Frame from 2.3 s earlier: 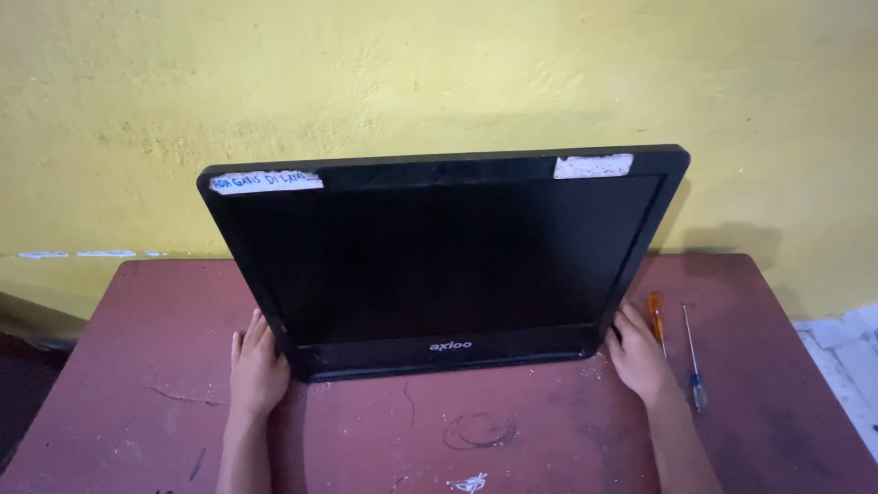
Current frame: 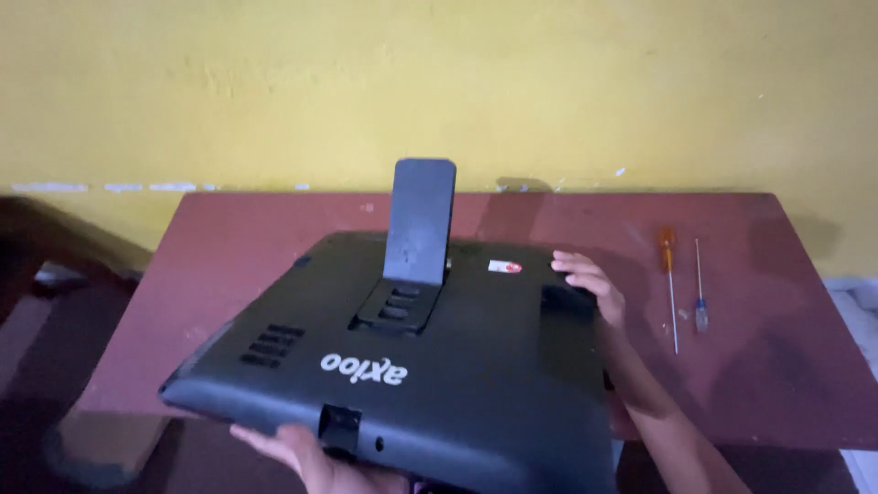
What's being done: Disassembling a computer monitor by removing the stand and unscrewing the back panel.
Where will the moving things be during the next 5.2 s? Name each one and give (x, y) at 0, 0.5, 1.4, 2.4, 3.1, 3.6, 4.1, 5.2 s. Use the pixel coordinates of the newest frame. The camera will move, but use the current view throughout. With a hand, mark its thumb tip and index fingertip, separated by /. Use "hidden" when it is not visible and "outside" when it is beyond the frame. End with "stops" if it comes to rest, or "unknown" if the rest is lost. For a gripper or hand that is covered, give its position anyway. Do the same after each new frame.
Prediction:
black Axioo monitor: (418, 360) (401, 367) (379, 360) (444, 326) (472, 309) (468, 311) (459, 307) (463, 303)
black monitor stand: (414, 247) (407, 264) (386, 273) (504, 279) (527, 268) (523, 269) (513, 271) (509, 271)
left hand: (279, 411)/(228, 432) (257, 427)/(278, 390) (233, 427)/(249, 394) (309, 279)/(320, 263) (370, 233)/(381, 227) (368, 236)/(375, 229) (363, 239)/(370, 230) (368, 245)/(362, 221)
right hand: (578, 301)/(570, 283) (535, 320)/(540, 276) (498, 253)/(499, 273) (577, 357)/(567, 364) (585, 372)/(592, 367) (573, 421)/(582, 382) (615, 388)/(614, 364) (528, 248)/(537, 205)

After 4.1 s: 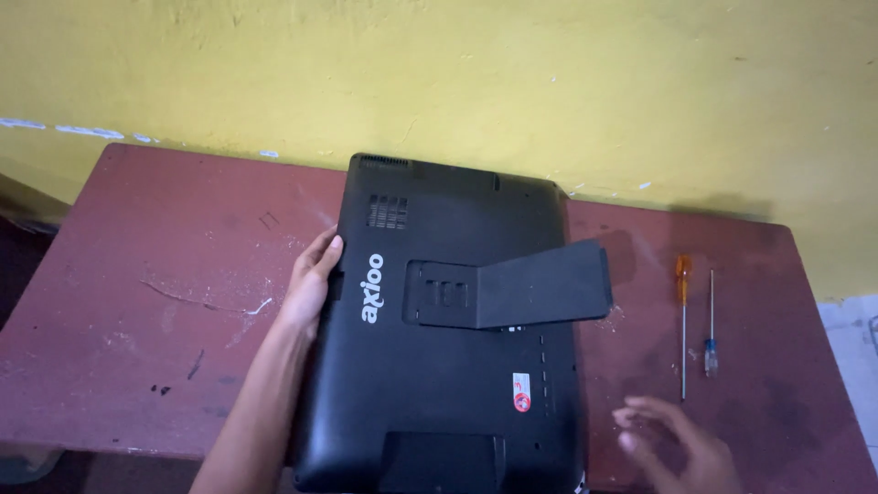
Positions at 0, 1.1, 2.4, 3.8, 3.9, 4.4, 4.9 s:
left hand: (340, 240)/(349, 225) (345, 246)/(340, 215) (434, 323)/(430, 264) (435, 309)/(433, 260) (435, 313)/(434, 257) stops
right hand: (620, 442)/(619, 412) (552, 285)/(566, 231) (485, 304)/(491, 269) (518, 297)/(551, 230) (531, 297)/(566, 234) (520, 300)/(589, 239) (548, 279)/(598, 251)

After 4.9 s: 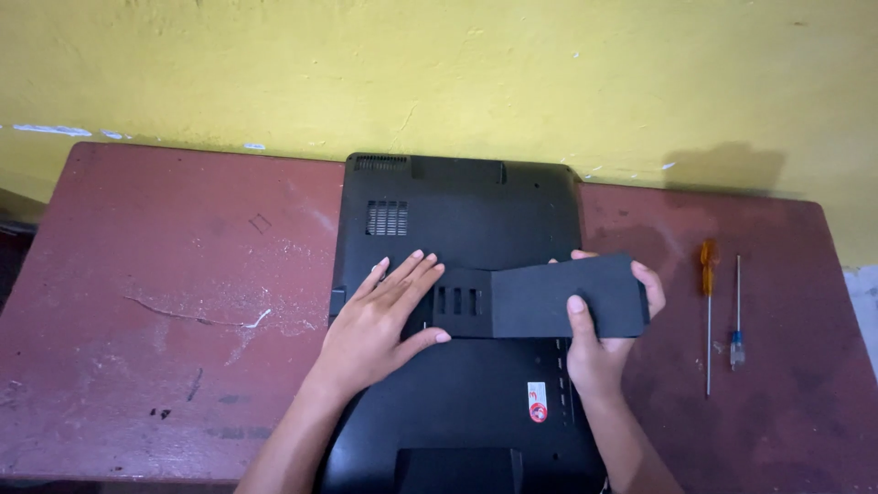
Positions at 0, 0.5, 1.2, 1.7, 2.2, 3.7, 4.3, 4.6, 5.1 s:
black monitor stand: (538, 301) (541, 300) (436, 272) (517, 285) (571, 292) (778, 219) stops
orange-handled screwdriver: (709, 312) (709, 312) (709, 312) (709, 312) (709, 312) (709, 312) (709, 312) (711, 309) (722, 279)
left hand: (447, 339)/(442, 269) (444, 357)/(433, 272) (407, 345)/(330, 289) (490, 357)/(454, 296) (573, 372)/(565, 296) (494, 312)/(501, 257) (473, 278)/(470, 248) (474, 313)/(473, 279) (407, 366)/(402, 329)
right hand: (573, 296)/(632, 265) (586, 306)/(647, 264) (589, 291)/(648, 240) (580, 327)/(637, 270) (599, 329)/(612, 269) (871, 225)/outside (848, 320)/(855, 308) (705, 274)/(734, 262) (718, 283)/(723, 260)

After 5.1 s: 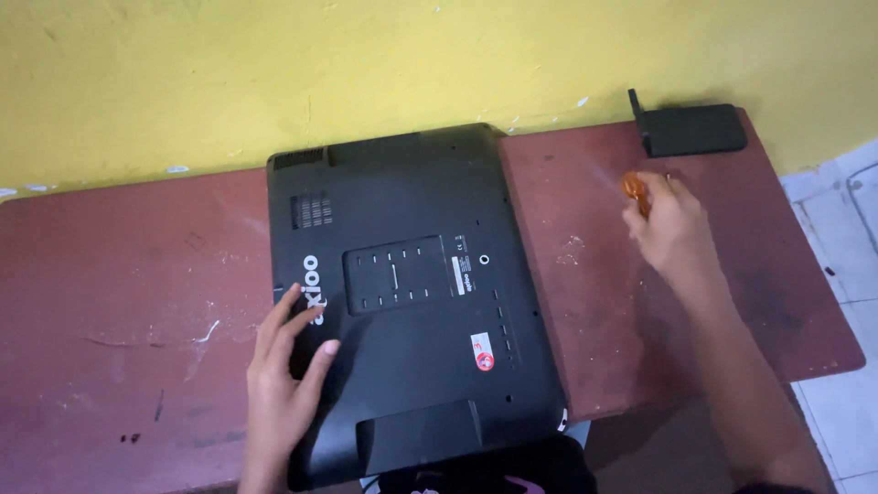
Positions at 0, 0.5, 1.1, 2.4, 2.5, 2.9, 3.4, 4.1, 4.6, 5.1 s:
black Axioo monitor: (407, 295) (406, 297) (404, 297) (337, 346) (330, 344) (320, 332) (331, 303) (330, 257) stops
orange-handled screwdriver: (641, 200) (580, 380) (575, 386) (538, 336) (532, 322) (542, 234) (573, 206) (614, 200) (575, 262) (560, 280)
left hand: (331, 345)/(320, 311) (302, 348)/(314, 317) (284, 327)/(275, 309) (235, 450)/(233, 453) (232, 453)/(235, 460) (277, 431)/(289, 432) (406, 443)/(346, 403) (443, 363)/(377, 318) (441, 357)/(376, 308) (443, 355)/(377, 306)
right hand: (634, 204)/(635, 181) (510, 444)/(548, 381) (519, 447)/(540, 394) (520, 414)/(521, 353) (519, 398)/(518, 339) (514, 310)/(504, 255) (517, 227)/(544, 206) (596, 206)/(595, 197) (574, 263)/(561, 257) (546, 285)/(537, 280)

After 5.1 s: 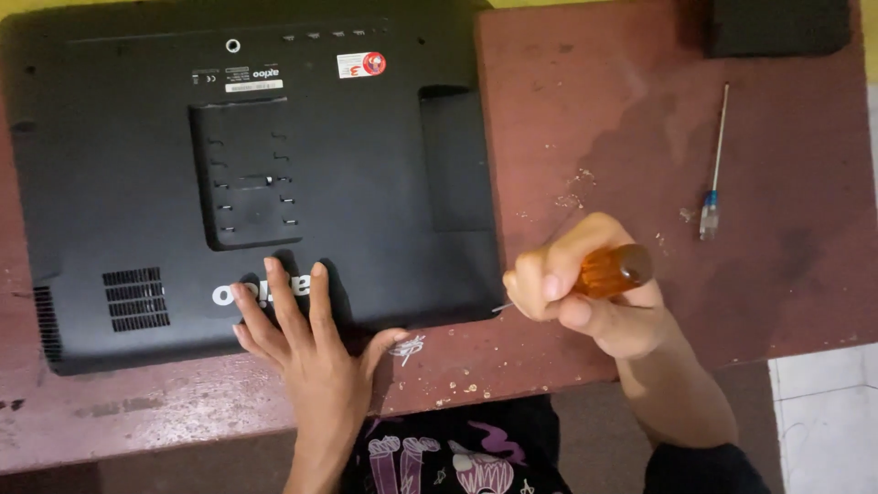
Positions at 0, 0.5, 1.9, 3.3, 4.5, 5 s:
orange-handled screwdriver: (583, 280) (569, 348) (564, 358) (601, 396) (568, 381) (574, 408)
left hand: (407, 330)/(318, 268) (407, 331)/(316, 270) (476, 330)/(481, 264) (648, 464)/(589, 406) outside/(586, 412) (589, 471)/(625, 455)
right hand: (569, 313)/(553, 299) (559, 392)/(543, 363) (617, 425)/(531, 357) (573, 374)/(625, 349) (578, 364)/(623, 373) (555, 386)/(622, 379)

